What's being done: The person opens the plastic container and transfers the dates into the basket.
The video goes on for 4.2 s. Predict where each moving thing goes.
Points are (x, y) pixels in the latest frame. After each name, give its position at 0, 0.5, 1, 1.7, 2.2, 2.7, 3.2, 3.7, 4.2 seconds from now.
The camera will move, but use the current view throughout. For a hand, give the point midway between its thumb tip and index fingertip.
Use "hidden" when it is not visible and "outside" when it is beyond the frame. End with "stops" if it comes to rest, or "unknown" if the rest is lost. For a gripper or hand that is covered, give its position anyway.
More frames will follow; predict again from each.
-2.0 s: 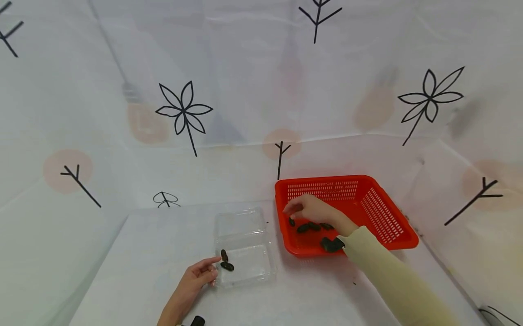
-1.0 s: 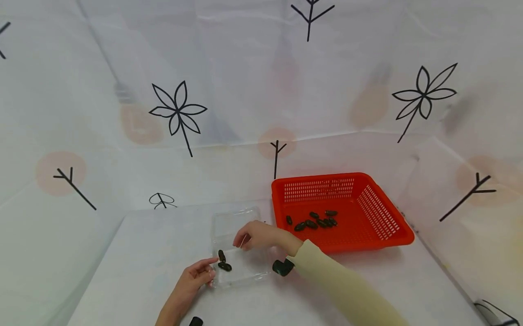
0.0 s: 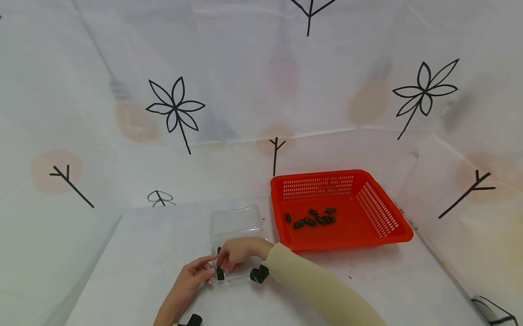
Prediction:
dark brown date: (220, 273) (224, 274) (223, 269) (233, 243) (265, 213) (301, 201) (324, 205) (339, 216) (337, 216)
right hand: (228, 272) (230, 274) (230, 267) (240, 242) (275, 211) (311, 199) (333, 204) (350, 213) (348, 208)

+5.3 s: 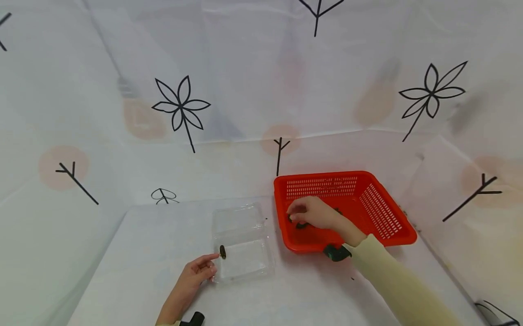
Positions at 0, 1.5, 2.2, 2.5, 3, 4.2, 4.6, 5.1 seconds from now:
dark brown date: (222, 252) (223, 252) (225, 275) (227, 275) (232, 273) (262, 225) (286, 207) (308, 208)
right hand: (297, 218) (236, 257) (232, 275) (232, 275) (236, 272) (267, 224) (293, 208) (315, 207)

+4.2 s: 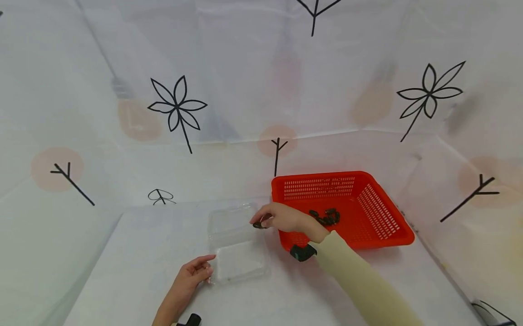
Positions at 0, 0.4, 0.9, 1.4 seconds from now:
dark brown date: (259, 225) (283, 207) (306, 208) (320, 212)
right hand: (264, 225) (290, 208) (313, 207) (330, 210)

